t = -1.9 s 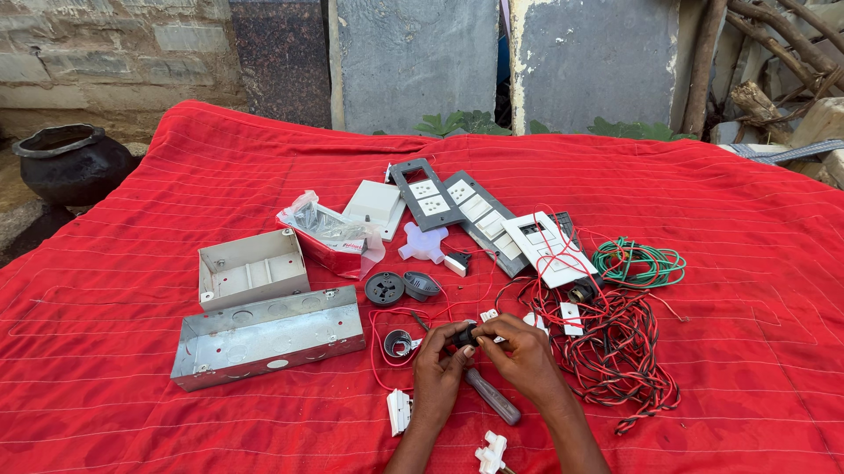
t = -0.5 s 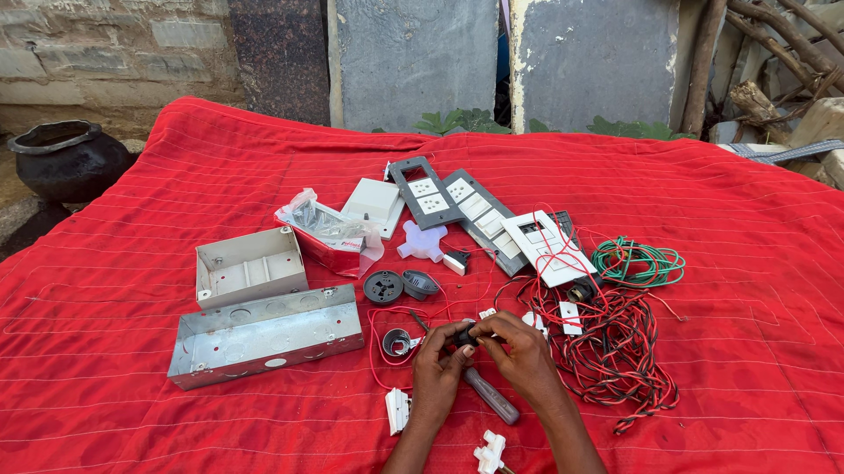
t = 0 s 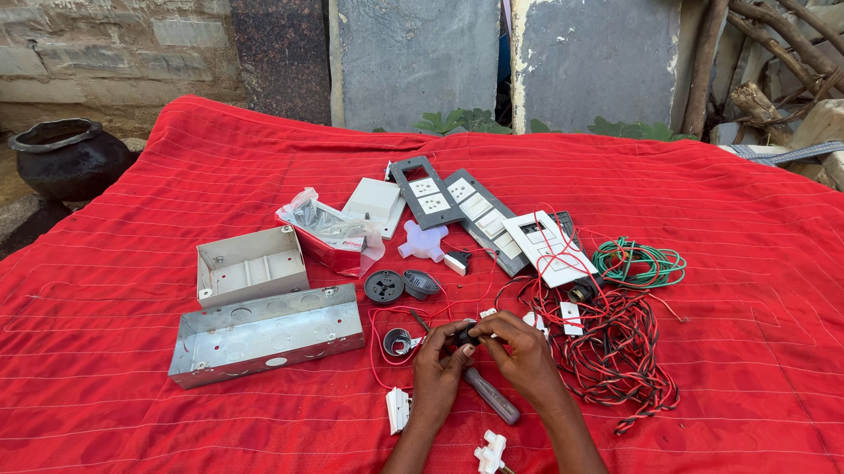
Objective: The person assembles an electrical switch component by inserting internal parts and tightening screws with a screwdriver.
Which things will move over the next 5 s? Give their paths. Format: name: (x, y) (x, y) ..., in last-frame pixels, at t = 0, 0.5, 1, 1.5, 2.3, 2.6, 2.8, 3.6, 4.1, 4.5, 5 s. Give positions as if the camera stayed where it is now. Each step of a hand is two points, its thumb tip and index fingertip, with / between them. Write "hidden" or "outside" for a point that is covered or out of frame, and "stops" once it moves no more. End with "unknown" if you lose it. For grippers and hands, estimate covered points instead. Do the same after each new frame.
small round black switch component: (464, 337) (463, 336) (463, 335) (463, 336) (436, 320) (436, 322) (434, 320) (463, 333) stops
left hand: (473, 348)/(468, 322) (470, 347)/(466, 322) (468, 346)/(465, 321) (468, 347)/(465, 321) (428, 325)/(436, 310) (426, 324)/(438, 310) (424, 323)/(436, 309) (455, 336)/(462, 316) stops
right hand: (484, 340)/(476, 330) (481, 339)/(478, 328) (484, 335)/(481, 321) (484, 334)/(479, 322) (490, 297)/(487, 288) (459, 281)/(461, 279) (455, 282)/(458, 283) (482, 336)/(477, 326) stops

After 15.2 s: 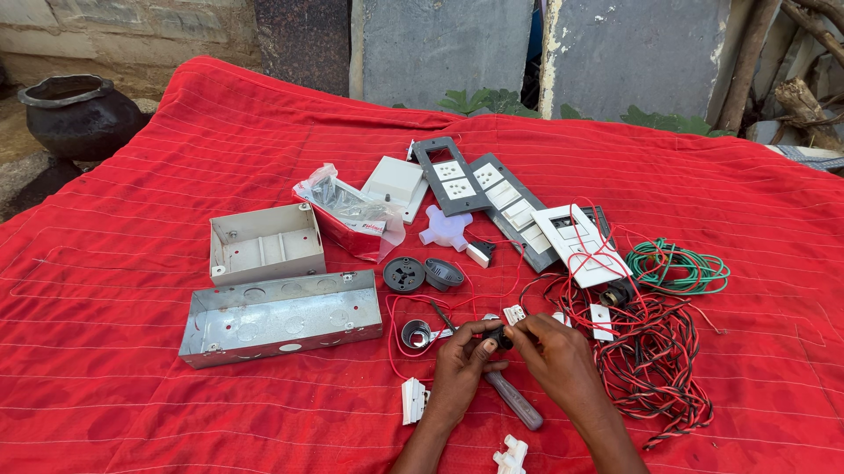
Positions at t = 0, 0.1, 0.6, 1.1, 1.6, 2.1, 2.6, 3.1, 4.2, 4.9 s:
small round black switch component: (500, 337) (500, 337) (497, 334) (483, 319) (428, 296) (433, 299) stops
long screwdriver with gray handle: (492, 377) (492, 377) (492, 377) (495, 377) (542, 308) (558, 355) (545, 341) (547, 342) (559, 341) (539, 352)
thin red wire: (390, 342) (390, 343) (388, 343) (393, 344) (489, 339) (480, 375) stops
left hand: (494, 341)/(500, 322) (495, 340)/(500, 322) (490, 337)/(495, 320) (473, 326)/(475, 308) (405, 298)/(428, 281) (425, 303)/(430, 284) (416, 298)/(433, 285) (424, 298)/(440, 285) (435, 301)/(449, 290) (426, 300)/(443, 290)
right hand: (513, 332)/(520, 334) (515, 329)/(520, 330) (519, 324)/(531, 333) (493, 382)/(497, 351) (549, 329)/(536, 309) (576, 374)/(559, 341) (546, 358)/(526, 322) (547, 356)/(523, 317) (569, 356)/(535, 317) (539, 358)/(530, 333)

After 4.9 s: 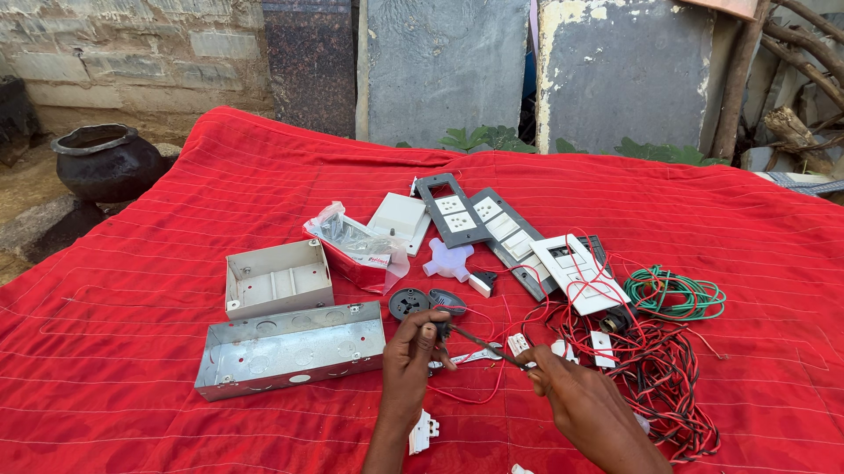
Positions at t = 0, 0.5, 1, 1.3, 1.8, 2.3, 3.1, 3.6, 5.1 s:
small round black switch component: (438, 329) (436, 322) (421, 315) (415, 311) (413, 311) (414, 312) stops
left hand: (430, 325)/(447, 315) (434, 326)/(437, 307) (410, 317)/(419, 301) (403, 315)/(410, 294) (397, 311)/(405, 290) (400, 313)/(408, 295) stops
right hand: (543, 381)/(533, 356) (549, 389)/(530, 351) (548, 408)/(537, 380) (550, 395)/(535, 362) (545, 395)/(541, 360) (539, 392)/(536, 359) (540, 394)/(535, 359) (555, 400)/(540, 360) (547, 394)/(545, 361)

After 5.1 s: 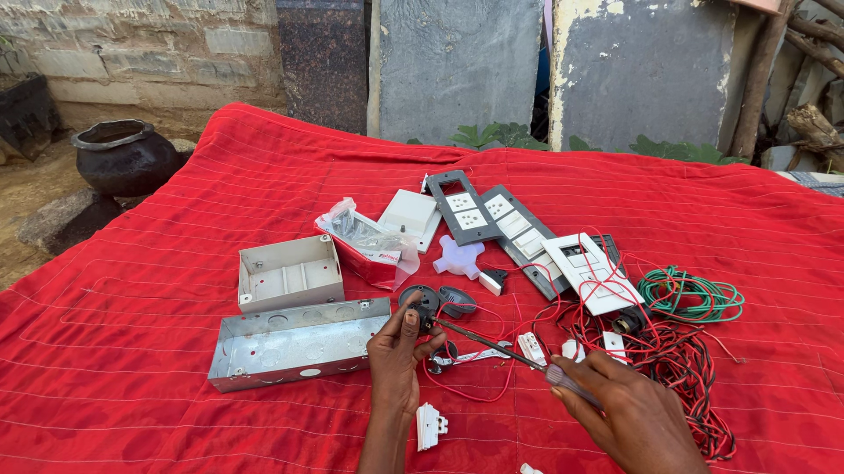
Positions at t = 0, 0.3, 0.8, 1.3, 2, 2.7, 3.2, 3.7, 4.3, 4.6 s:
small round black switch component: (422, 315) (423, 314) (423, 309) (422, 308) (422, 307) (419, 309) (418, 310) (440, 318) (512, 347) (520, 355)
long screwdriver with gray handle: (543, 369) (546, 370) (543, 370) (544, 366) (543, 364) (537, 370) (535, 367) (532, 354) (532, 374) (532, 374)
left hand: (414, 313)/(420, 297) (416, 313)/(420, 295) (410, 311)/(416, 292) (410, 312)/(415, 292) (410, 310)/(415, 292) (404, 310)/(413, 292) (404, 311)/(413, 297) (420, 314)/(448, 315) (491, 334)/(506, 346) (505, 342)/(514, 350)
right hand: (555, 393)/(554, 361) (567, 387)/(562, 348) (559, 393)/(558, 354) (558, 376)/(562, 361) (561, 377)/(559, 335) (556, 394)/(558, 366) (555, 373)/(547, 352) (538, 366)/(543, 346) (546, 354)/(543, 336) (544, 362)/(540, 348)

